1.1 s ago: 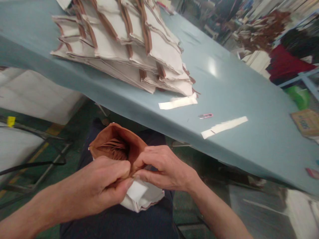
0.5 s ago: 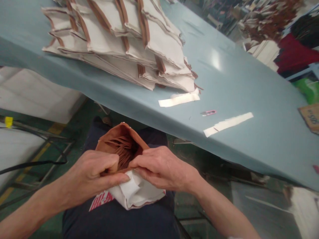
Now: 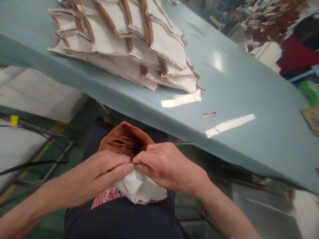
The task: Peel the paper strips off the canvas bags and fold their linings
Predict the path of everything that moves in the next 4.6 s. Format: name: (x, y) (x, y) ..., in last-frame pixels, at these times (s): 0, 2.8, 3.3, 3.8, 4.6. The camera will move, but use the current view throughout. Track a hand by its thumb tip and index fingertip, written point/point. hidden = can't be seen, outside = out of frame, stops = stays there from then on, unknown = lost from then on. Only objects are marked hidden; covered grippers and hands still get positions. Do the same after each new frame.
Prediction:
white canvas bag with brown lining: (166, 43) outside outside hidden (119, 69)
right hand: (136, 165)/(137, 170) (157, 65)/(157, 47) unknown

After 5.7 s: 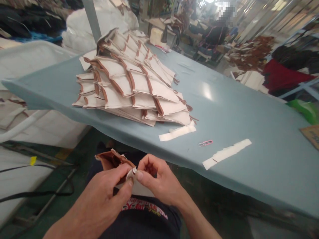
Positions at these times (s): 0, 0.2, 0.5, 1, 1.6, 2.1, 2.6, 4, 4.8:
white canvas bag with brown lining: (125, 173) (127, 176) (126, 176) (120, 176) (123, 173) (138, 181) (140, 176) (151, 164) (149, 163)
white paper strip: hidden hidden hidden hidden hidden hidden hidden (183, 128) (201, 128)
left hand: (133, 175)/(133, 188) (131, 177)/(131, 187) (135, 171)/(134, 182) (129, 174)/(128, 187) (129, 166)/(127, 176) (136, 168)/(133, 182) (147, 162)/(143, 173) (163, 143)/(163, 140) (166, 147)/(164, 141)
right hand: (128, 173)/(139, 176) (128, 170)/(139, 175) (134, 169)/(136, 175) (130, 176)/(130, 180) (124, 174)/(130, 182) (164, 143)/(164, 142) (167, 137)/(167, 139) (172, 132)/(170, 138) (207, 120)/(205, 121)

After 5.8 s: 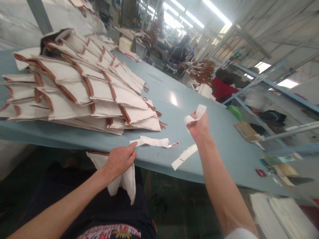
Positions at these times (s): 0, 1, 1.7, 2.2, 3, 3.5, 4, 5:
white canvas bag with brown lining: (119, 177) (89, 214) (86, 225) (82, 224) (75, 218) (73, 218) (69, 223) (87, 178)
white paper strip: hidden (100, 190) (110, 180) (89, 188) (81, 189) (87, 185) (86, 185) (144, 144)
left hand: (136, 152)/(135, 146) (99, 179)/(109, 181) (87, 187)/(86, 200) (86, 195)/(91, 210) (76, 187)/(75, 201) (73, 186)/(72, 198) (81, 194)/(91, 189) (76, 142)/(76, 151)

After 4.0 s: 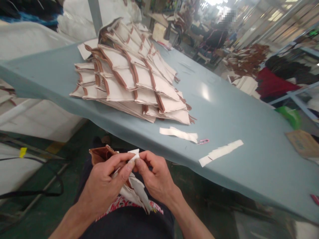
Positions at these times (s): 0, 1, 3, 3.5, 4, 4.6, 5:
white canvas bag with brown lining: (125, 181) (127, 152) (127, 172) (125, 175) (127, 178) (118, 176) (121, 182)
white paper strip: (134, 156) (179, 132) (138, 154) (135, 163) (134, 164) (132, 163) (139, 161)
left hand: (132, 162)/(136, 160) (121, 120)/(120, 129) (145, 173)/(146, 165) (137, 157)/(140, 161) (142, 172)/(134, 190) (135, 177)/(134, 195) (123, 163)/(127, 178)
right hand: (134, 160)/(134, 170) (203, 129)/(197, 141) (155, 149)/(151, 166) (158, 168)/(154, 181) (151, 166)/(142, 169) (126, 161)/(122, 169) (139, 152)/(137, 167)

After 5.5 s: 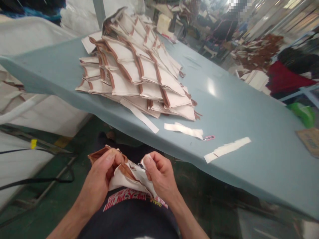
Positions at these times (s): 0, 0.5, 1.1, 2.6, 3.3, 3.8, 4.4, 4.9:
white canvas bag with brown lining: (122, 174) (116, 177) (122, 176) (122, 168) (118, 163) (121, 167) (120, 163) (121, 166)
white paper strip: (145, 161) (134, 171) (136, 168) (145, 162) stops
left hand: (119, 154)/(117, 170) (122, 182)/(116, 194) (124, 160)/(128, 172) (133, 154)/(129, 171) (138, 162)/(137, 166) (133, 158)/(132, 168) (135, 162)/(136, 165) (130, 159)/(132, 168)
right hand: (142, 155)/(145, 170) (126, 168)/(131, 177) (137, 164)/(135, 174) (136, 157)/(137, 162) stops

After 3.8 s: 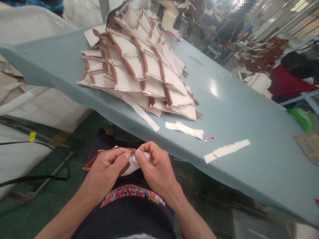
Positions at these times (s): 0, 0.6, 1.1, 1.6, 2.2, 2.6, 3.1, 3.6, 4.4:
white paper strip: (145, 158) (145, 158) (144, 158) (145, 157) (145, 156) (145, 155) (144, 154) (141, 159) (133, 166)
left hand: (134, 155)/(132, 165) (136, 159)/(137, 162) (131, 155)/(132, 165) (131, 154)/(132, 165) (131, 154)/(132, 164) (135, 157)/(136, 161) (135, 156)/(136, 162) (128, 157)/(130, 166) (133, 153)/(125, 168)

